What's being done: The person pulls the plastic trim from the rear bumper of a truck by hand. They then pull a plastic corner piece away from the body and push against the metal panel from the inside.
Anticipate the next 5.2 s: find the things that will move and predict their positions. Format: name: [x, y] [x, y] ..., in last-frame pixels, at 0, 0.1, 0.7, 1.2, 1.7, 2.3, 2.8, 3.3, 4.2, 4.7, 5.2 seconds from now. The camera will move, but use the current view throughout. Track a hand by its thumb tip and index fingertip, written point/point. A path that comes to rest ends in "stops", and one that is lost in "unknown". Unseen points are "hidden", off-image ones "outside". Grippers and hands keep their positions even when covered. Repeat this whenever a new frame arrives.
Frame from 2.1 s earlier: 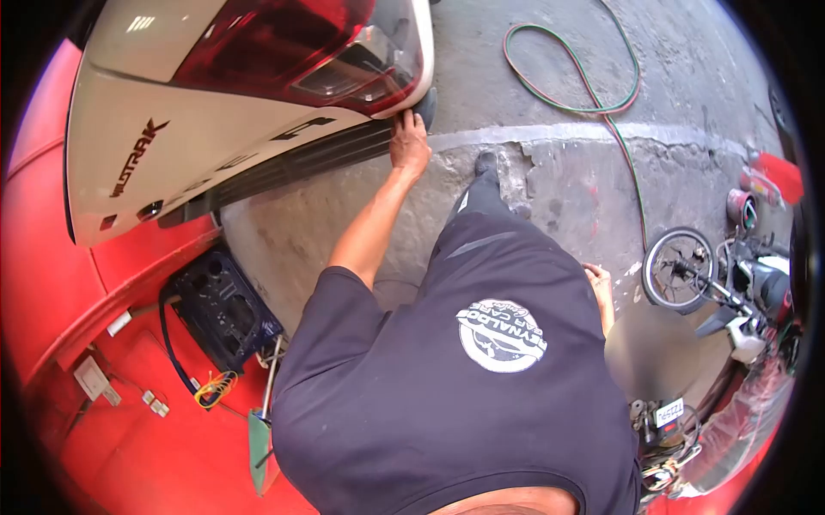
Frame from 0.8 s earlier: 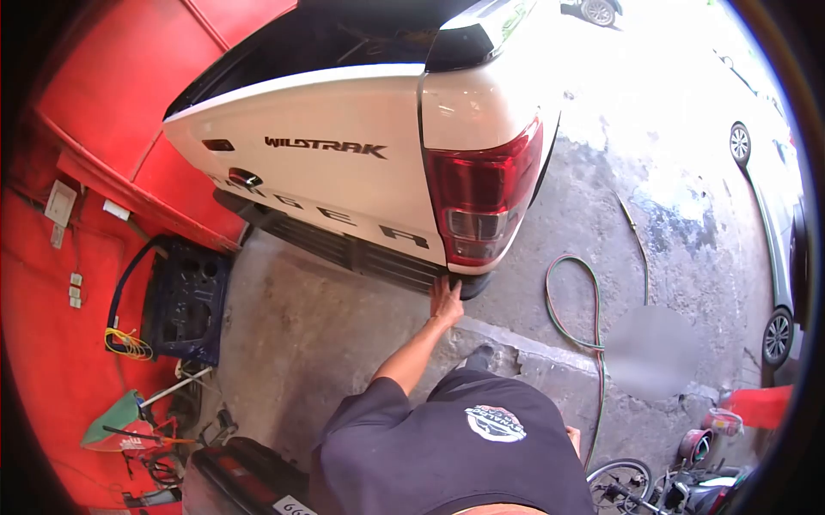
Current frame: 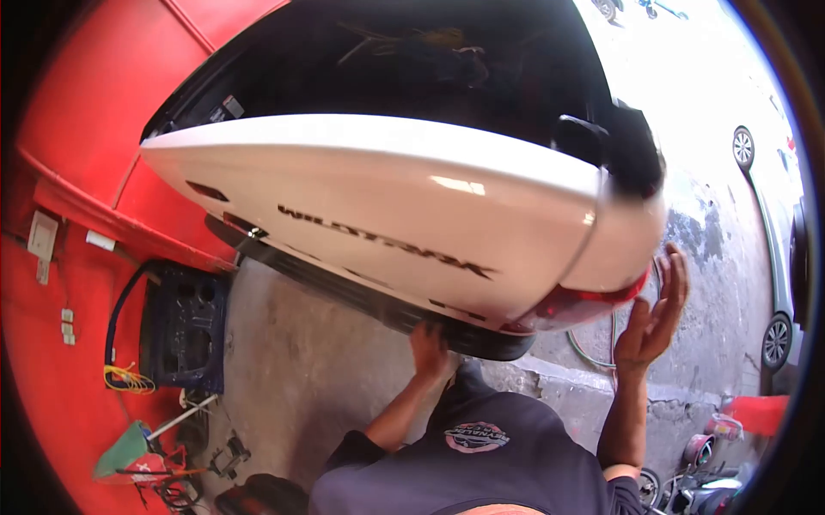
left hand: [446, 337]/[438, 320] [415, 323]/[403, 305] [404, 300]/[399, 292] [405, 302]/[401, 293] [405, 297]/[396, 287] [405, 299]/[387, 284] [408, 306]/[389, 287] [438, 335]/[426, 314] [478, 336]/[474, 316] [617, 192]/[599, 139] [592, 150]/[561, 135]
right hand: [640, 292]/[668, 253] [631, 266]/[665, 223] [624, 258]/[658, 239] [634, 263]/[666, 235] [637, 260]/[668, 225] [635, 263]/[664, 224] [636, 267]/[665, 224] [617, 309]/[649, 268] [579, 429]/[582, 422] [579, 420]/[579, 415] [574, 429]/[575, 424]

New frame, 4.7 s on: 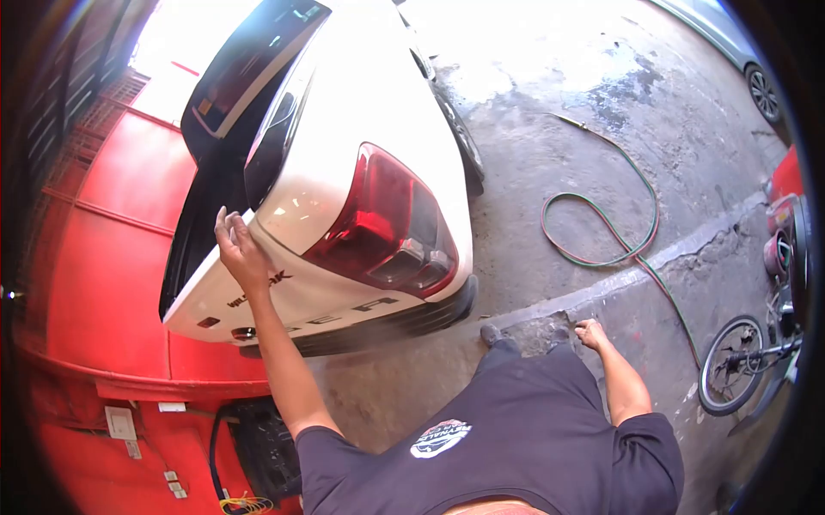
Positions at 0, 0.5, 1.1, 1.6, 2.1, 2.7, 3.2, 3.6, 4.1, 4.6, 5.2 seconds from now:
left hand: [235, 218]/[223, 208] [233, 208]/[241, 204] [233, 208]/[241, 204] [234, 208]/[240, 205] [231, 210]/[243, 207] [230, 214]/[242, 209] [235, 216]/[241, 210] [232, 221]/[240, 216] [378, 372]/[372, 354] [423, 473]/[426, 473] [378, 454]/[382, 452]
right hand: [577, 327]/[577, 323] [585, 339]/[586, 334] [586, 337]/[589, 331] [586, 333]/[587, 328] [582, 331]/[583, 324] [585, 333]/[586, 326] [584, 336]/[582, 327] [572, 346]/[572, 340] [526, 358]/[524, 347] [461, 376]/[456, 367] [378, 377]/[377, 373]

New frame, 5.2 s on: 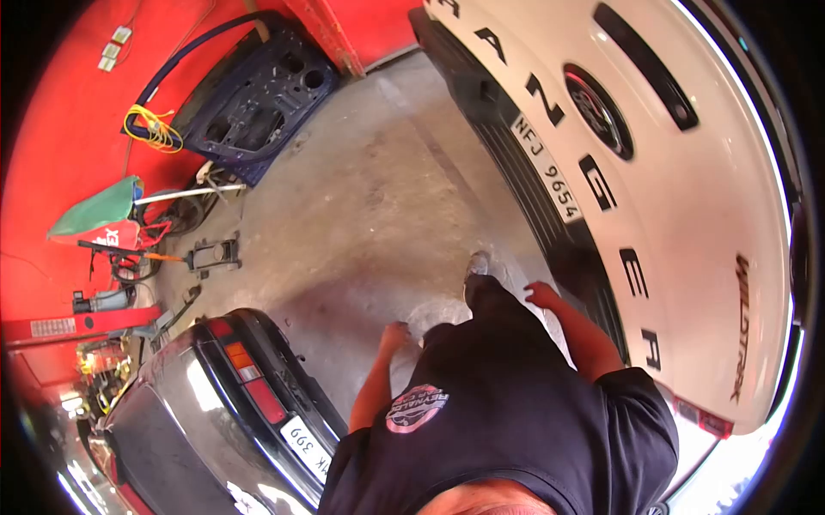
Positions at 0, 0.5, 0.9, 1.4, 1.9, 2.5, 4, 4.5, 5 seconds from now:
left hand: [405, 323]/[407, 321] [370, 275]/[371, 277] [287, 190]/[292, 189] [304, 144]/[309, 147] [322, 73]/[326, 75] [376, 18]/[379, 22] [426, 11]/[435, 10] [420, 13]/[424, 16] [393, 94]/[395, 97]
right hand: [524, 298]/[523, 286] [459, 82]/[454, 72] outside outside outside outside outside outside [377, 136]/[388, 144]

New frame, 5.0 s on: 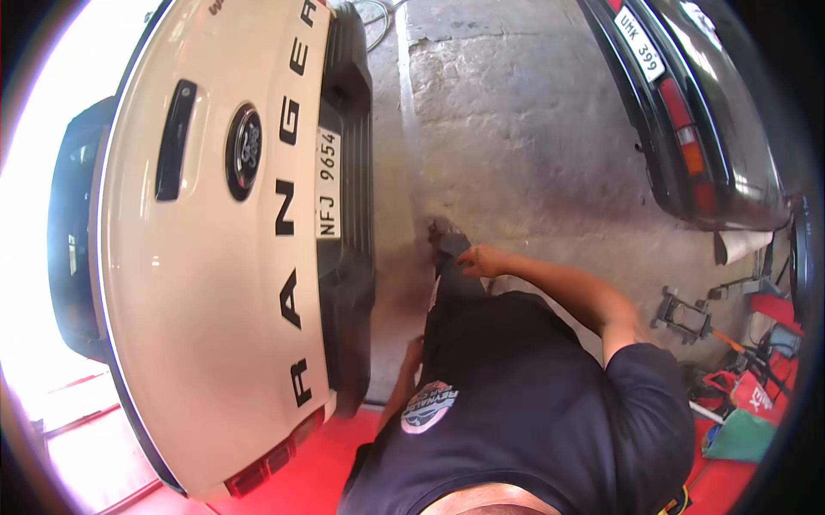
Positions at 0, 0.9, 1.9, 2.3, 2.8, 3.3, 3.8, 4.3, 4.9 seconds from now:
dark gray plastic bumper corner piece: [347, 28] [347, 28] [347, 28] [347, 28] [347, 28] [347, 28] [346, 19] stops
left hand: [426, 334]/[427, 333] [446, 72]/[450, 70] outside outside [346, 2]/[338, 7] [358, 4]/[352, 0] [391, 46]/[388, 48] [378, 66]/[376, 65] [364, 64]/[362, 63]
right hand: [466, 270]/[460, 259] [500, 29]/[489, 30] outside outside outside outside [345, 6]/[338, 8] outside outside

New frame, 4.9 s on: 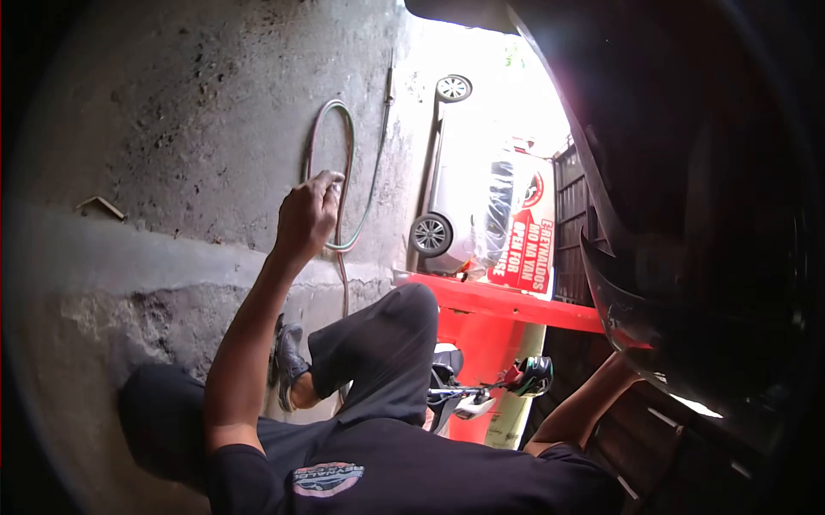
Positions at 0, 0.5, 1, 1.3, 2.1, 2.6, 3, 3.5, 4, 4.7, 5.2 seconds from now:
dark gray plastic bumper corner piece: [683, 328] [680, 319] [651, 274] [595, 256] [668, 265] [668, 267] [666, 280] [641, 283] [632, 285] [646, 310] [643, 304]
left hand: [336, 181]/[338, 173] [593, 163]/[592, 139] [626, 149]/[631, 126] [626, 80]/[614, 51] [621, 88]/[611, 54] [615, 99]/[607, 66] [621, 99]/[612, 68] [584, 153]/[575, 117] [628, 375]/[640, 364] [683, 335]/[685, 341] [676, 330]/[680, 329]
right hand: [664, 324]/[683, 323] [665, 326]/[685, 326] [668, 347]/[673, 320] [678, 363]/[686, 334] [656, 363]/[666, 346] [653, 363]/[666, 344] [652, 363]/[662, 345] [651, 360]/[656, 346] [647, 356]/[658, 346] [584, 236]/[587, 209] [556, 120]/[592, 98]

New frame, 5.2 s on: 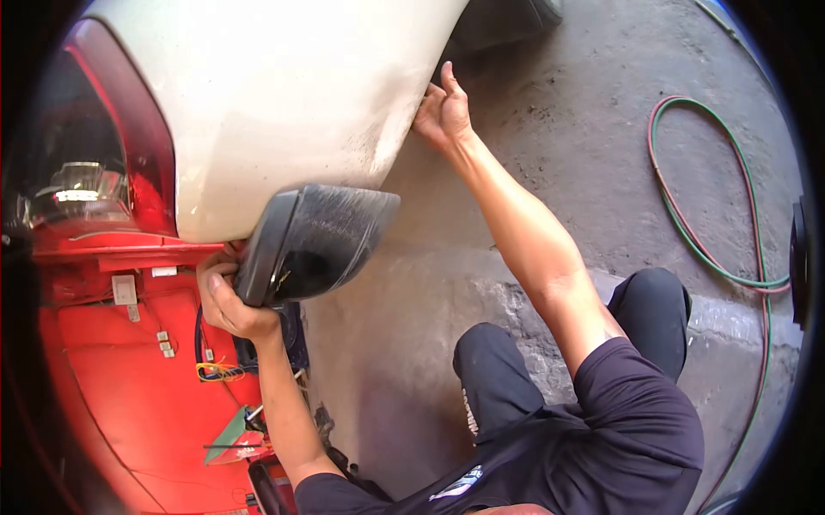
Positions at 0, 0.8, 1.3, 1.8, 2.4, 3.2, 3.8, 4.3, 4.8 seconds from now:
right hand: [451, 59]/[398, 70] [450, 46]/[396, 55] [449, 51]/[390, 61] [446, 52]/[393, 59] [436, 87]/[427, 93] [521, 241]/[518, 233] [530, 242]/[529, 242] stops

